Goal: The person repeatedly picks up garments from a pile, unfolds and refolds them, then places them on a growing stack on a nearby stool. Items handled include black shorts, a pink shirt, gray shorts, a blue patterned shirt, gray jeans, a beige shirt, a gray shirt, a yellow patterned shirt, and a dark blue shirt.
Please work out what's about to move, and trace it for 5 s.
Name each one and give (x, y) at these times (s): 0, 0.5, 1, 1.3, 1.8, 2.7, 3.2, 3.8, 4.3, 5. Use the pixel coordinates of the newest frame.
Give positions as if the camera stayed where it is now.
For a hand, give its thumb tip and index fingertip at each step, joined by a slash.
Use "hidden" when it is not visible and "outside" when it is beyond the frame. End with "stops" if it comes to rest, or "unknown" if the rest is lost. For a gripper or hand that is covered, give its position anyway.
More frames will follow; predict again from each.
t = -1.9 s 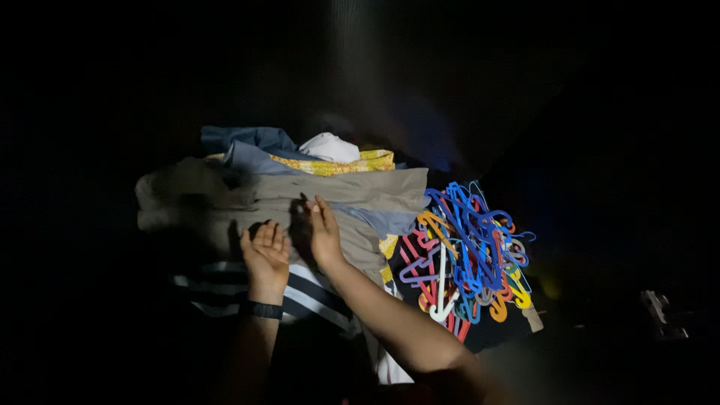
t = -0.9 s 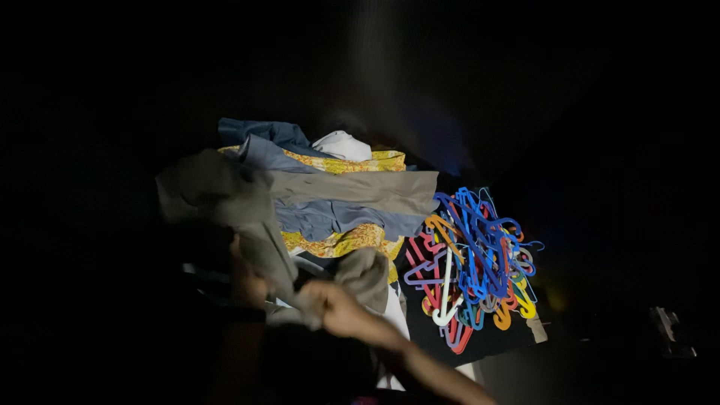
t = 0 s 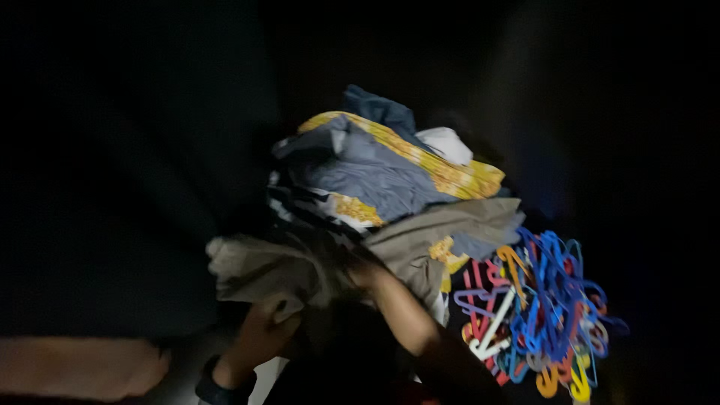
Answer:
beige trousers: (326, 270) (302, 270) (278, 353) outside outside outside hidden hidden outside outside
left hand: (296, 317)/(292, 295) (320, 342)/(300, 308) (266, 390)/(244, 363) outside outside unknown
right hand: (325, 257)/(319, 240) (326, 331)/(295, 318) (360, 395)/(332, 302) (357, 398)/(339, 358) outside outside unknown

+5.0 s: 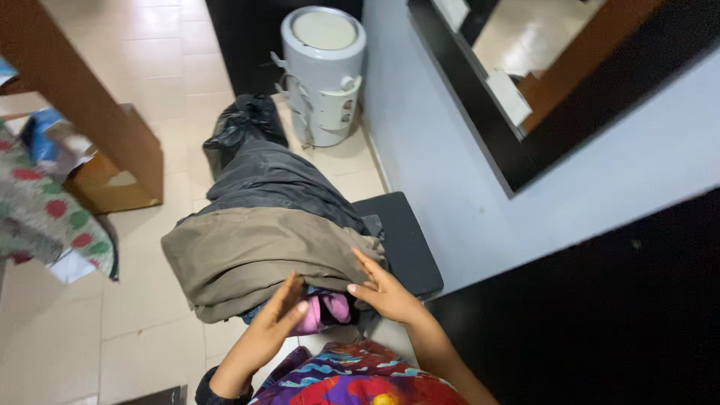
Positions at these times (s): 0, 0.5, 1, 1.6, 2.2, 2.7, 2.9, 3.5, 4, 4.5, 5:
left hand: (301, 307)/(296, 274) (302, 351)/(335, 326) outside outside outside outside outside outside outside outside outside
right hand: (353, 291)/(356, 253) (411, 343)/(371, 306) outside outside outside outside outside unknown

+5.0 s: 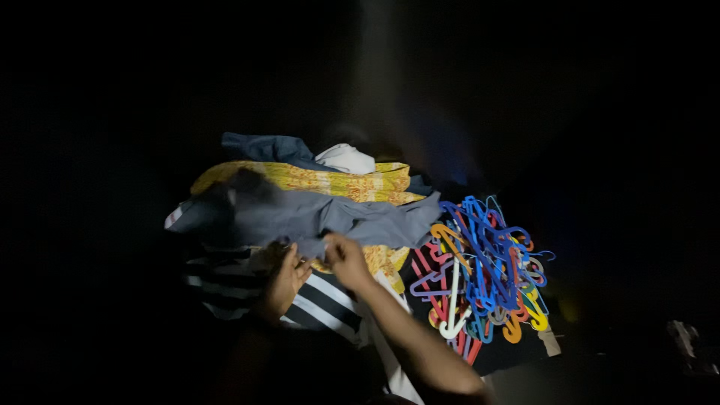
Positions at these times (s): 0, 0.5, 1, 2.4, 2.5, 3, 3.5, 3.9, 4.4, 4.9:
blue-gray trousers: (304, 219) (295, 256) (250, 306) outside outside outside outside outside outside outside
left hand: (291, 247)/(297, 244) (240, 261)/(257, 249) (215, 333)/(221, 319) outside outside outside unknown
right hand: (325, 244)/(322, 238) (325, 320)/(326, 293) (340, 312)/(339, 302) (251, 384)/(225, 373) (239, 387)/(216, 375) outside outside outside unknown

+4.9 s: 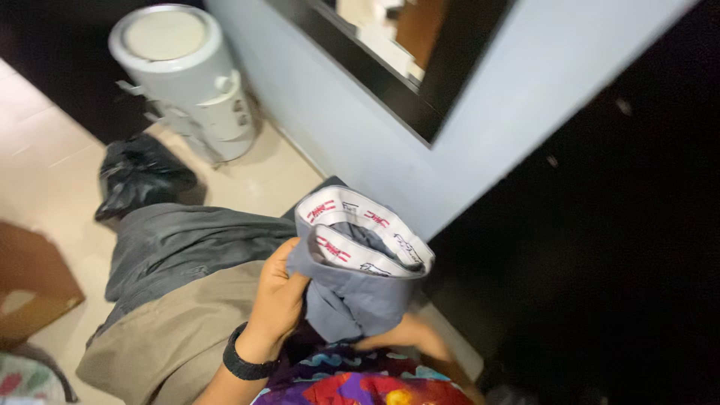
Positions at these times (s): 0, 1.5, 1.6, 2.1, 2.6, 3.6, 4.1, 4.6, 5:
blue-gray trousers: (358, 276) (212, 239) (202, 236) (209, 249) (209, 249) (209, 249) (209, 249) hidden hidden
left hand: (317, 261)/(323, 246) (152, 287)/(134, 279) (212, 275)/(177, 259) (320, 313)/(303, 278) (306, 343)/(314, 300) outside outside outside outside
right hand: (370, 309)/(367, 285) (253, 257)/(237, 221) (260, 266)/(244, 234) (305, 297)/(296, 298) (357, 317)/(331, 297) outside outside outside outside

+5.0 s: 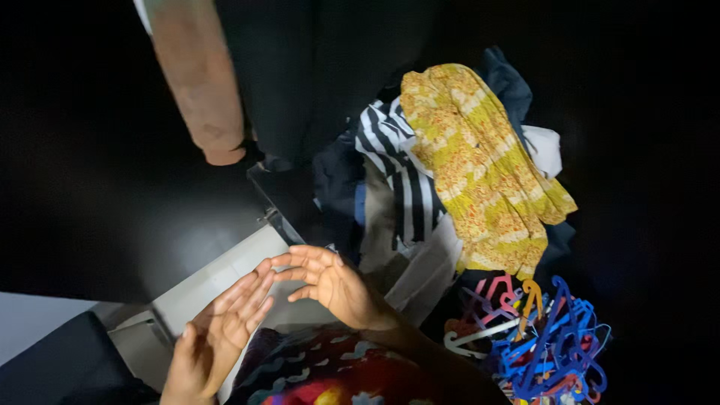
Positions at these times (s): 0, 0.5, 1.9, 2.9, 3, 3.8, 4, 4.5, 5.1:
yellow patterned garment: (481, 169) (481, 169) (460, 158) (376, 214) (371, 214) (276, 240) (243, 261) (126, 342) outside
left hand: (187, 319)/(255, 275) (264, 246)/(316, 236) (410, 160)/(422, 170) (349, 226)/(360, 207) (345, 230)/(355, 210) (225, 278)/(218, 235) (200, 298)/(190, 263) outside outside
right hand: (335, 252)/(289, 251) (386, 243)/(351, 227) (426, 201)/(431, 191) (415, 184)/(418, 174) (407, 191)/(402, 191) (336, 254)/(324, 210) (285, 272)/(269, 232) (201, 273)/(190, 238) (24, 376)/(18, 358)

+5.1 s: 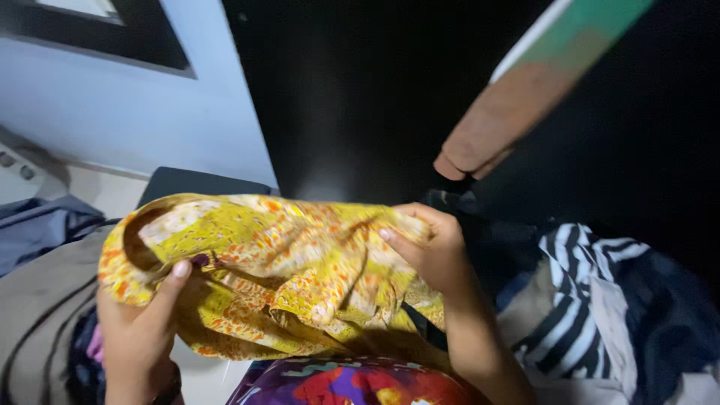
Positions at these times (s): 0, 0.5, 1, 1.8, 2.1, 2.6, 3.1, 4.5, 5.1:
yellow patterned garment: (281, 276) (224, 222) (171, 194) (121, 178) (138, 196) outside outside (105, 282) (105, 282)
left hand: (183, 268)/(159, 230) (163, 241)/(153, 209) (85, 228)/(82, 211) (150, 203)/(123, 163) (115, 183)/(98, 160) outside outside (124, 258)/(130, 237) (151, 214)/(190, 193)
right hand: (382, 233)/(386, 219) (323, 154)/(322, 164) (254, 137)/(268, 158) (156, 191)/(150, 195) (199, 233)/(170, 184) (187, 220)/(179, 187) (3, 150)/outside (150, 211)/(133, 226) (248, 161)/(210, 175)

